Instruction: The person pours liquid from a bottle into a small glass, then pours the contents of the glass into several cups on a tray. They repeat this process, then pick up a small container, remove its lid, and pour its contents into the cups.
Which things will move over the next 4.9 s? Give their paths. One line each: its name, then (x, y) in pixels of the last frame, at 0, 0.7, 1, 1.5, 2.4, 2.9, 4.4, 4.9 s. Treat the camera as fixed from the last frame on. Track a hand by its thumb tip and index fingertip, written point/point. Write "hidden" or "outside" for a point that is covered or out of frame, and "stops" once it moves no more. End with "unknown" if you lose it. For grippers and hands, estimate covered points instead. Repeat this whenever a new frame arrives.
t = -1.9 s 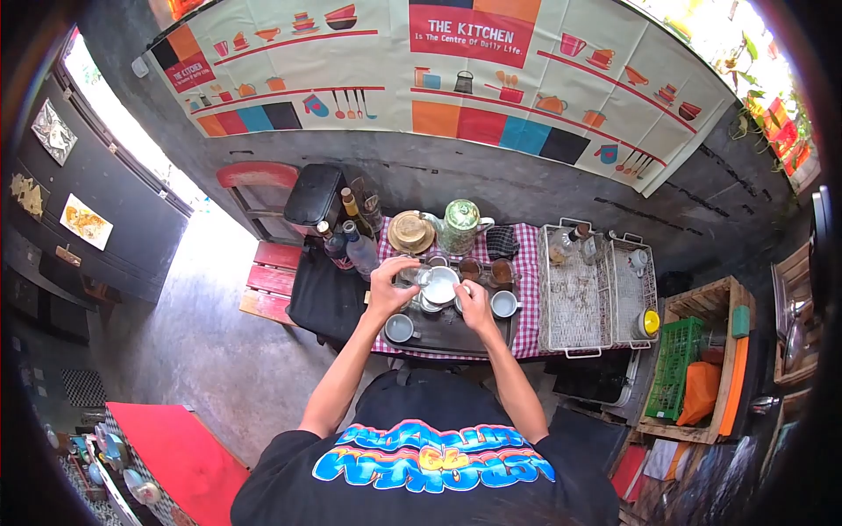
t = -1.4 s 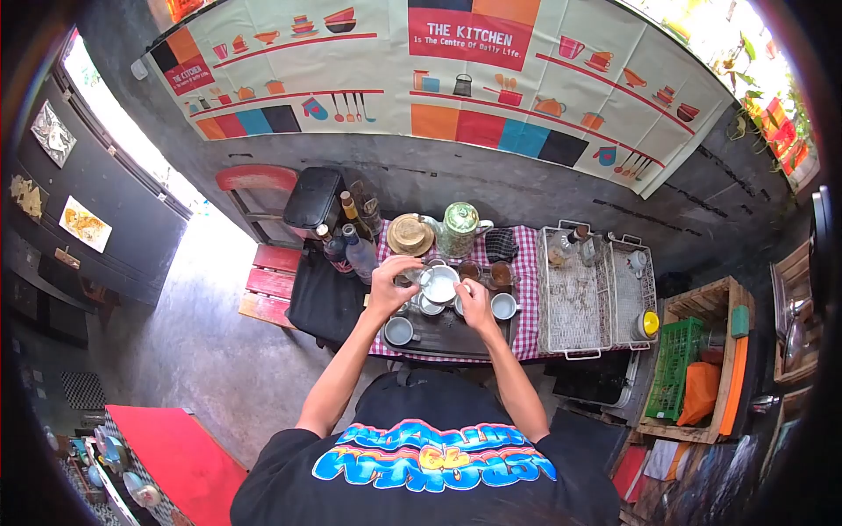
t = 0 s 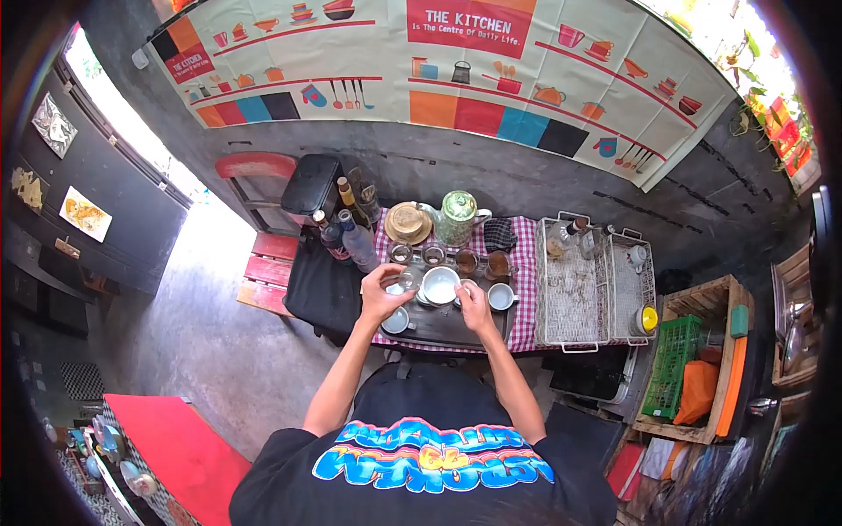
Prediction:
small clear shot glass: (409, 279) (404, 314) (408, 322) (410, 332) (393, 320) (345, 298) (348, 246) (376, 244)
white cup with handle: (441, 285) (439, 314) stops
frosted bottle with blue neck: (359, 245) (359, 245) (359, 245) (359, 245) (359, 245) (359, 245) (411, 226) (463, 240)
left hand: (416, 290)/(405, 270) (417, 322)/(402, 303) (420, 329)/(404, 311) (420, 339)/(406, 322) (403, 324)/(385, 309) (357, 303)/(338, 287) (358, 258)/(349, 234) (387, 258)/(381, 230)
right hand: (455, 286)/(459, 297) (450, 315)/(456, 323) (451, 317)/(458, 323) (455, 319)/(461, 320) (451, 313)/(450, 311) (379, 270)/(387, 260) (395, 246)/(407, 209) (460, 256)/(449, 219)

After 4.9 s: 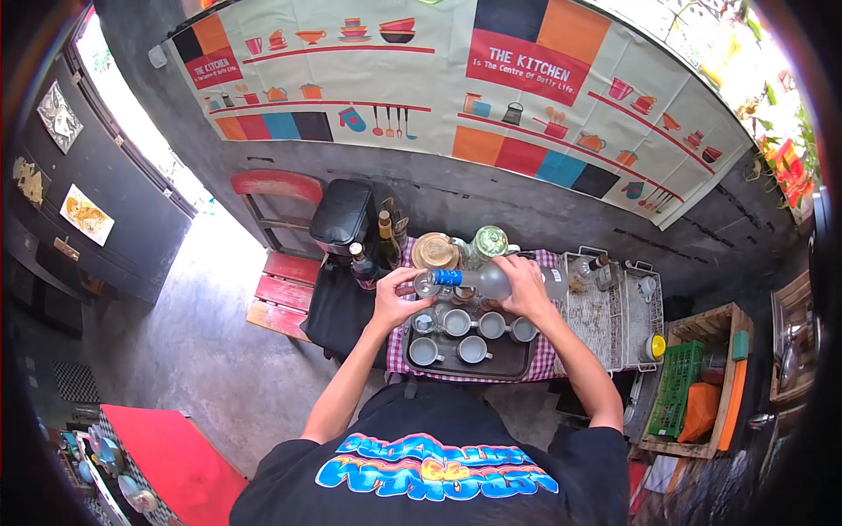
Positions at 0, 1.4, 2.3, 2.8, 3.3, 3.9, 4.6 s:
small clear shot glass: (424, 284) (450, 299) (403, 299) (354, 296) (346, 295) (349, 303) (400, 321)
frosted bottle with blue neck: (507, 281) (559, 278) (457, 307) (397, 275) stops
left hand: (434, 299)/(428, 270) (457, 314)/(455, 286) (413, 311)/(402, 285) (364, 304)/(351, 286) (356, 302)/(344, 284) (358, 310)/(347, 292) (411, 328)/(401, 308)
right hand: (502, 297)/(495, 261) (539, 305)/(531, 259) (454, 324)/(456, 287) (378, 287)/(398, 260) (373, 285)/(394, 265) (375, 286)/(398, 264) (475, 338)/(479, 334)

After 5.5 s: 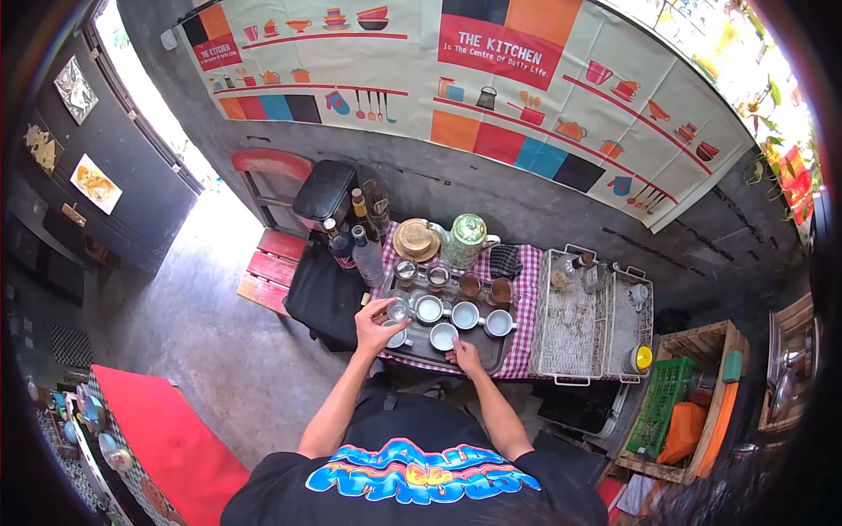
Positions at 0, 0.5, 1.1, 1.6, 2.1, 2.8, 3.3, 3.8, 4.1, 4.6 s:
small clear shot glass: (396, 312) (402, 300) (415, 278) (408, 279) (405, 276) (407, 275) (409, 278) (413, 284) (418, 288) (419, 297)
white cup with handle: (443, 337) (447, 338) (445, 298) (439, 290) (437, 285) (439, 283) (437, 285) (438, 289) (441, 292) (448, 302)
left hand: (409, 320)/(397, 298) (411, 310)/(404, 287) (420, 291)/(416, 264) (413, 291)/(411, 266) (410, 289)/(410, 262) (412, 288)/(419, 265) (410, 289)/(420, 269) (412, 292)/(423, 275) (413, 294)/(427, 280) (420, 305)/(426, 289)
right hand: (453, 335)/(448, 347) (460, 335)/(458, 347) (464, 291)/(463, 306) (458, 284)/(456, 297) (456, 279)/(457, 292) (457, 277)/(460, 291) (455, 279)/(455, 290) (456, 284)/(456, 295) (459, 286)/(461, 300) (467, 295)/(467, 310)

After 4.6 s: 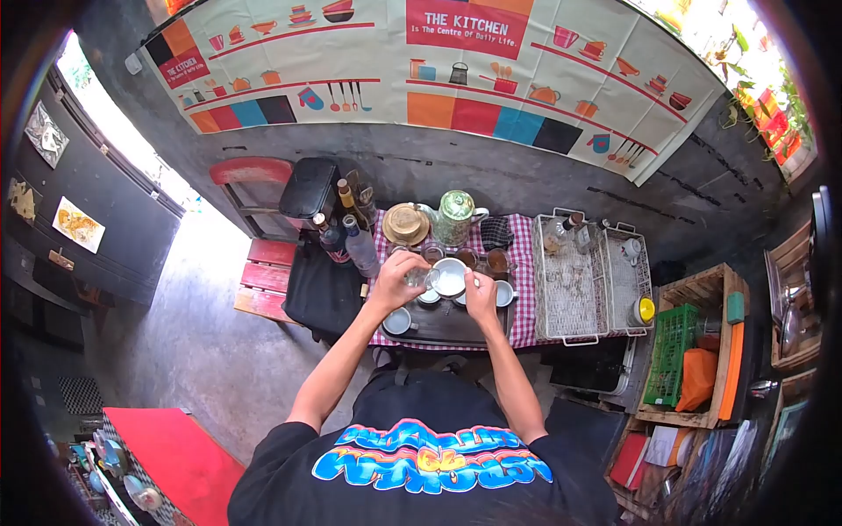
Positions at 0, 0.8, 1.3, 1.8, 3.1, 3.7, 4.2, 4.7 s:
small clear shot glass: (420, 276) (406, 324) (404, 330) (410, 327) (339, 270) (312, 264) (309, 253) (353, 238)
white cup with handle: (449, 277) (441, 321) stops
frosted bottle with blue neck: (360, 247) (360, 247) (360, 247) (360, 247) (360, 247) (362, 246) (378, 236) (414, 225)
left hand: (421, 284)/(425, 267) (416, 329)/(402, 315) (414, 334)/(400, 320) (419, 331)/(404, 316) (350, 275)/(336, 262) (322, 267)/(309, 256) (320, 257)/(307, 245) (363, 246)/(352, 227)
right hand: (466, 268)/(468, 283) (454, 317)/(455, 328) (450, 314)/(450, 318) (451, 313)/(452, 318) (367, 263)/(377, 242) (345, 257)/(362, 234) (358, 244)/(377, 227) (404, 244)/(414, 208)

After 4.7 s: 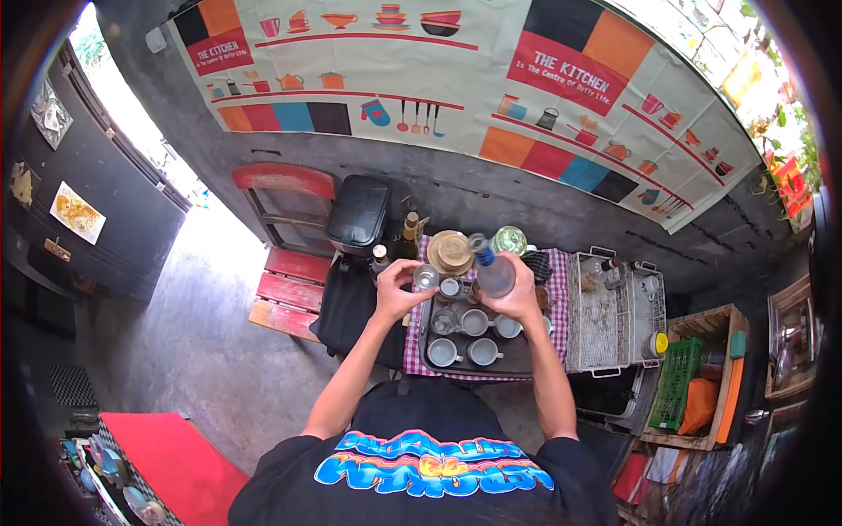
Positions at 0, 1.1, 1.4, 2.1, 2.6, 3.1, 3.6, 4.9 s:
small clear shot glass: (425, 279) (497, 301) (499, 304) (501, 304) (503, 305) (506, 306) (510, 305) (510, 301)
frosted bottle with blue neck: (493, 272) (580, 294) (592, 291) (603, 287) (607, 286) (609, 281) (610, 271) (597, 256)
left hand: (436, 289)/(424, 266) (503, 316)/(497, 287) (504, 318)/(501, 292) (505, 319)/(501, 293) (509, 320)/(504, 293) (510, 321)/(507, 295) (513, 321)/(512, 293) (515, 315)/(513, 289)
right hand: (483, 292)/(496, 256) (575, 307)/(567, 278) (581, 302)/(574, 276) (593, 295)/(581, 273) (595, 293)/(583, 272) (594, 289)/(585, 274) (591, 281)/(582, 265) (565, 279)/(564, 257)

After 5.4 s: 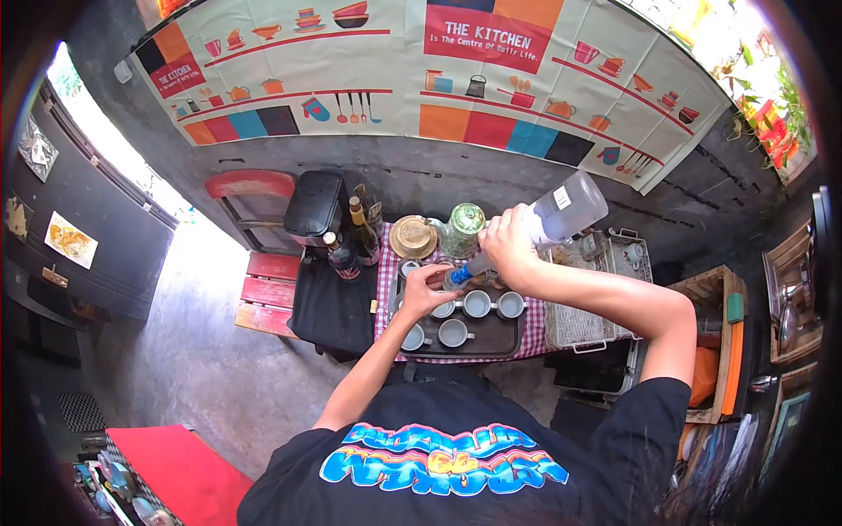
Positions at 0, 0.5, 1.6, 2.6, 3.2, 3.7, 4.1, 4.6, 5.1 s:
small clear shot glass: (453, 281) (435, 280) (351, 288) (341, 299) (381, 310) (423, 330) (433, 330) (444, 308) (435, 298)
white cup with handle: (453, 333) (453, 333) (453, 333) (453, 333) (453, 333) (451, 332) (451, 333) (467, 317) (458, 303)
frosted bottle with blue neck: (537, 226) (519, 243) (408, 260) (370, 264) stops
left hand: (460, 294)/(454, 268) (443, 294)/(436, 268) (363, 294)/(348, 278) (351, 304)/(338, 287) (390, 317)/(379, 298) (430, 340)/(419, 320) (438, 341)/(432, 318) (447, 320)/(450, 293) (440, 310)/(446, 284)
right hand: (501, 244)/(499, 229) (496, 257)/(486, 241) (384, 278)/(405, 237) (353, 277)/(369, 252) (413, 289)/(418, 277) (461, 329)/(468, 332) (462, 330)/(466, 340) (480, 313)/(483, 322) (472, 300)/(476, 312)

